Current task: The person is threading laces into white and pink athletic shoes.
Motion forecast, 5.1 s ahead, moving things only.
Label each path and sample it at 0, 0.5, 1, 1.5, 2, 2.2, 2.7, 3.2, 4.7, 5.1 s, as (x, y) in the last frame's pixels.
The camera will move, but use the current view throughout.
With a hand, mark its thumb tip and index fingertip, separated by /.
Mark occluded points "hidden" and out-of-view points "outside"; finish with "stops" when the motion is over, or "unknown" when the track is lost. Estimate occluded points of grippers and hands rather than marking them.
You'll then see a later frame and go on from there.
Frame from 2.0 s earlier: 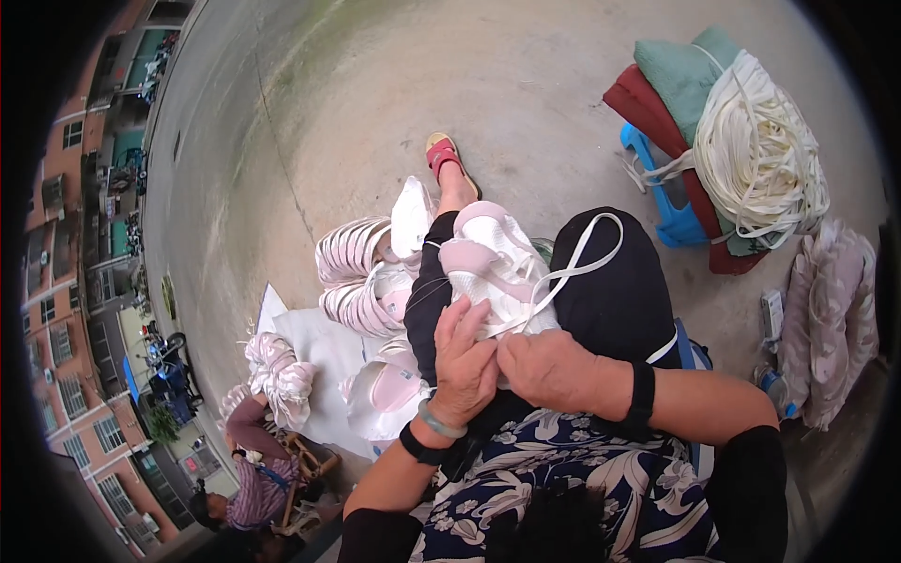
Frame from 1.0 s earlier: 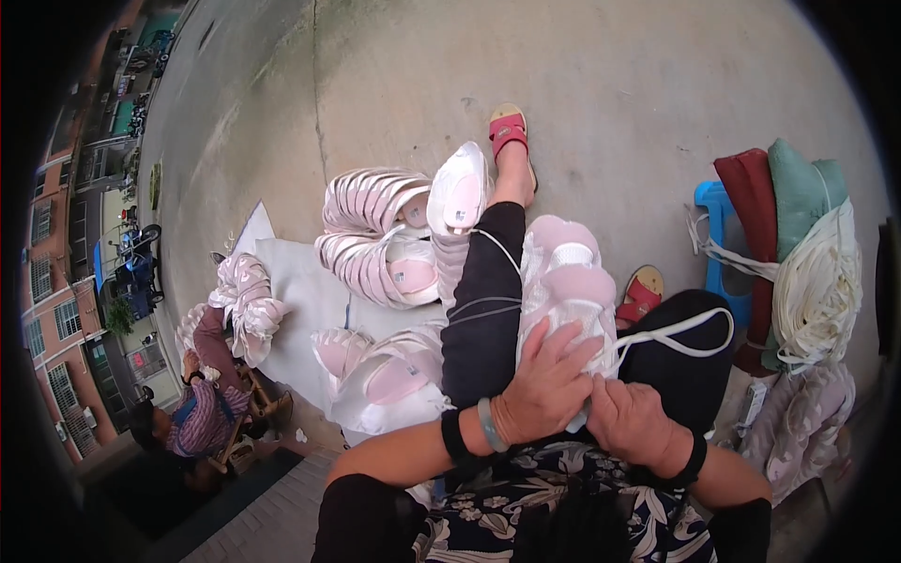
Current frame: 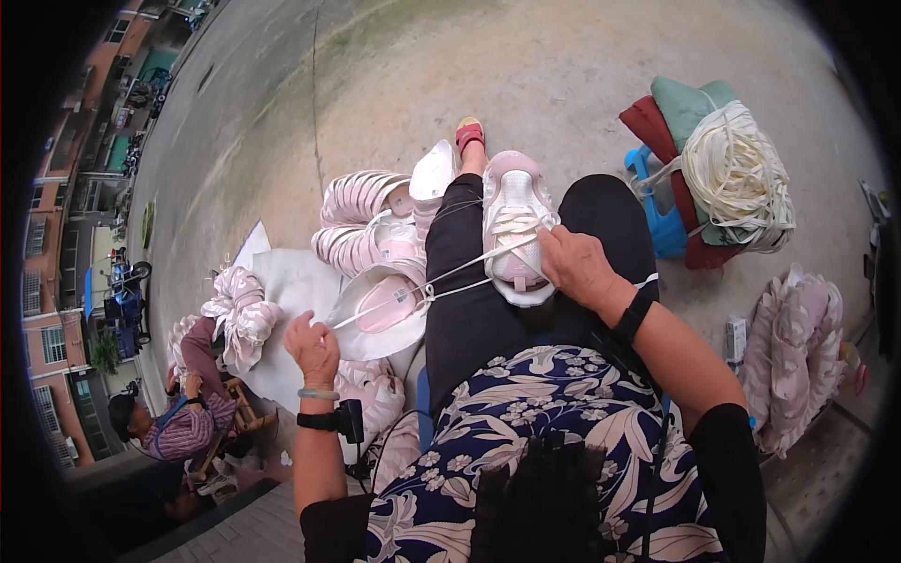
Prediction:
white flat shoelace: (510, 245) (521, 242) (520, 240) (521, 232) (517, 230) (518, 232) (521, 231) (520, 231) (492, 248) (616, 224)
left hand: (329, 330)/(327, 330) (483, 259)/(478, 251) (483, 255)/(477, 252) (426, 255)/(421, 260) (427, 263)/(426, 267) (423, 261)/(426, 262) (417, 262)/(414, 267) (416, 272)/(413, 276) (447, 255)/(451, 252) (559, 242)/(564, 236)
right hand: (545, 255)/(545, 241) (560, 221)/(565, 209) (550, 232)/(548, 239) (551, 238)/(555, 220) (556, 245)/(558, 225) (559, 264)/(560, 246) (606, 251)/(601, 250) (608, 241)/(601, 238) (543, 232)/(507, 226) (816, 196)/(801, 173)

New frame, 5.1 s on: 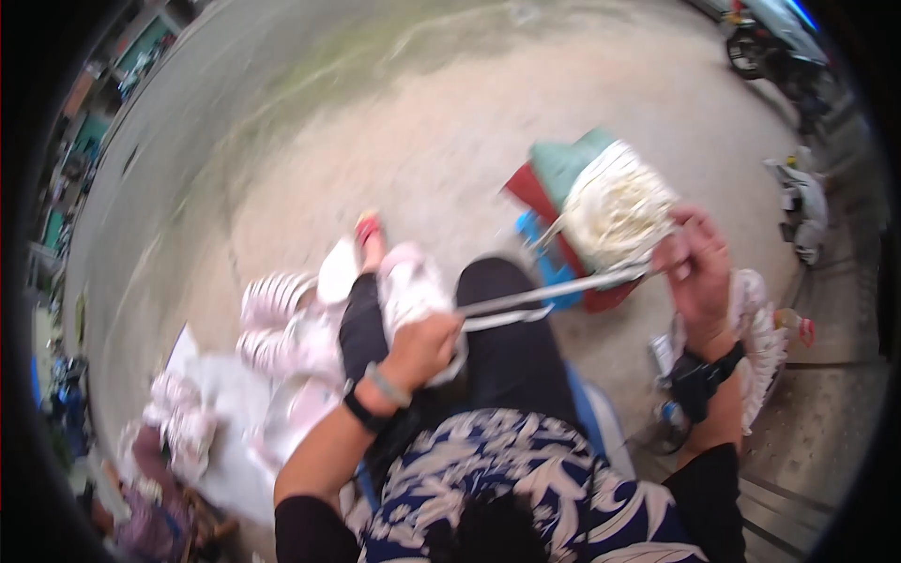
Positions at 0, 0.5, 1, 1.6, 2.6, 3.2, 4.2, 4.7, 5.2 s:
white flat shoelace: (493, 310) (505, 314) (436, 332) (375, 357) (416, 317) (415, 316) (418, 307) (429, 314) (418, 304)
left hand: (451, 331)/(454, 325) (463, 337)/(466, 328) (147, 331)/(145, 321) (128, 371)/(125, 364) (410, 347)/(409, 341) (408, 345)/(409, 335) (414, 334)/(412, 328) stops
right hand: (686, 225)/(667, 209) (715, 222)/(702, 212) (696, 215)/(686, 209) (719, 200)/(712, 182) (441, 341)/(436, 324) (439, 333)/(431, 319) (433, 327)/(430, 320) (474, 322)/(474, 317) (433, 328)/(429, 323)

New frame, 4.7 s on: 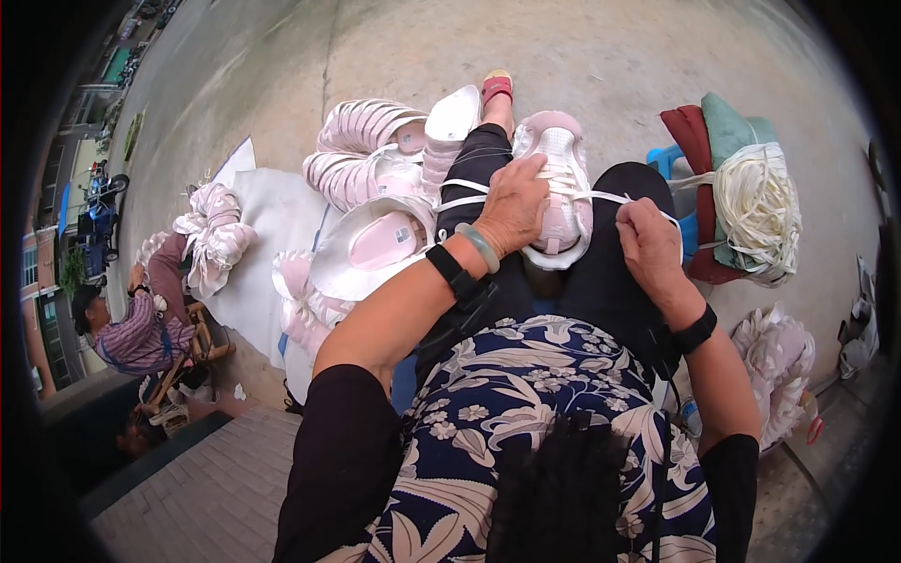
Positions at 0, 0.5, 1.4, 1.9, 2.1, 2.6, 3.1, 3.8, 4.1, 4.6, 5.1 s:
white flat shoelace: (574, 191) (563, 177) (557, 196) (568, 198) (568, 197) (564, 191) (566, 196) (557, 183) stops
left hand: (545, 202)/(542, 194) (545, 203)/(545, 195) (522, 210)/(511, 199) (531, 197)/(533, 183) (521, 201)/(524, 187) (536, 209)/(541, 195) (529, 209)/(535, 192) (532, 210)/(542, 199) stops
right hand: (618, 223)/(622, 219) (566, 208)/(566, 201) (582, 219)/(594, 219) (727, 288)/(732, 296) (704, 269)/(707, 265) (604, 206)/(596, 182) (654, 138)/(649, 136) (579, 225)/(578, 216) (576, 221)/(576, 211) stops

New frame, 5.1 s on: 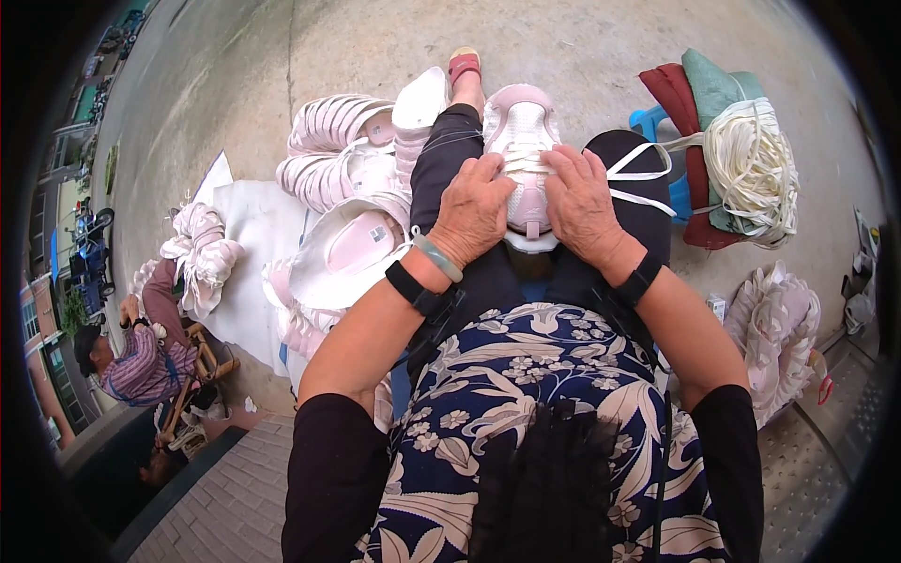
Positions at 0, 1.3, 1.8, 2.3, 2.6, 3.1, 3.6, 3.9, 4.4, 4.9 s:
left hand: (502, 194)/(511, 186) (511, 187)/(514, 179) (517, 190)/(517, 182) (519, 182)/(514, 177) (411, 183)/(408, 183) (430, 188)/(425, 168) (487, 186)/(488, 176) (486, 187)/(486, 178) (485, 188)/(482, 182) (447, 191)/(445, 190)
right hand: (553, 198)/(550, 185) (553, 185)/(550, 179) (542, 178)/(541, 177) (561, 187)/(555, 178) (605, 157)/(603, 145) (568, 144)/(564, 134) (556, 155)/(551, 151) (533, 160)/(537, 160) (557, 158)/(560, 155) (574, 160)/(573, 156)

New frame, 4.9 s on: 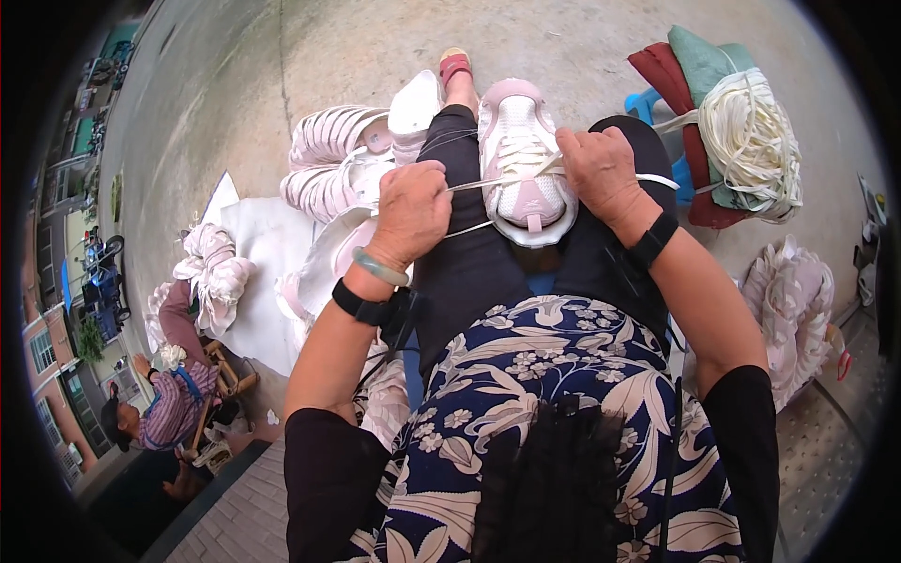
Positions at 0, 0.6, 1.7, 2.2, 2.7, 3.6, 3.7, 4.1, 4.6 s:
left hand: (445, 193)/(442, 191) (385, 221)/(383, 211) (433, 201)/(433, 204) (251, 240)/(251, 238) (402, 227)/(404, 243) (489, 183)/(488, 193) (487, 180)/(484, 189) stops
right hand: (568, 150)/(567, 146) (580, 181)/(579, 175) (639, 178)/(633, 175) (800, 181)/(797, 167) (651, 188)/(655, 200) (566, 162)/(567, 171) (566, 163)/(567, 172) (556, 173)/(560, 170) (548, 185)/(560, 184)

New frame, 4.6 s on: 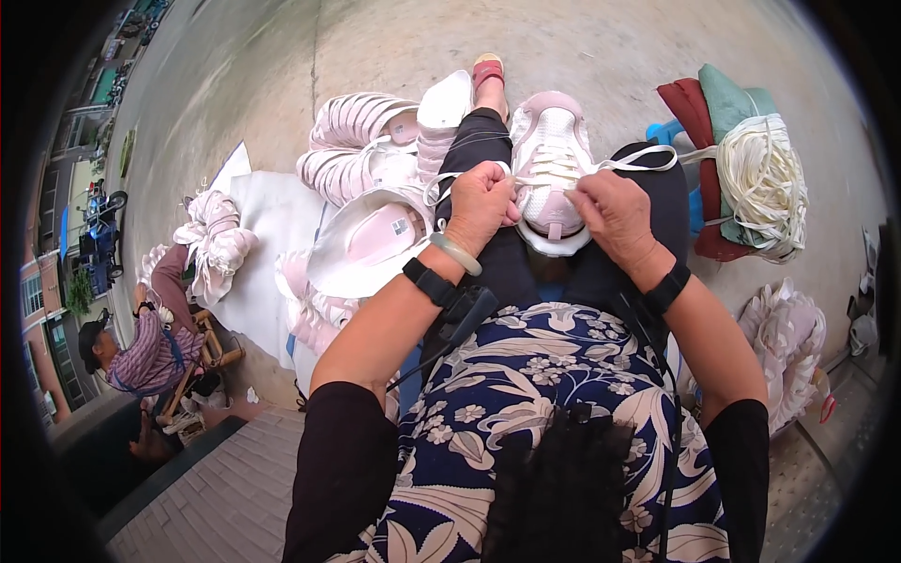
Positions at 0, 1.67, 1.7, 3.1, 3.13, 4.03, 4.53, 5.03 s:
white flat shoelace: (552, 173) (524, 169) (523, 168) (549, 186) stops
left hand: (513, 178)/(512, 188) (522, 196)/(517, 187) (523, 196)/(518, 187) (512, 168)/(496, 151) (513, 166)/(498, 150) (490, 150)/(493, 143) (511, 153)/(510, 164) (521, 152)/(524, 153)
right hand: (573, 195)/(583, 196) (536, 189)/(538, 180) (535, 188)/(537, 180) (714, 283)/(718, 283) (713, 283)/(717, 283) (710, 283)/(714, 283) (696, 277)/(702, 274) (764, 291)/(769, 287)

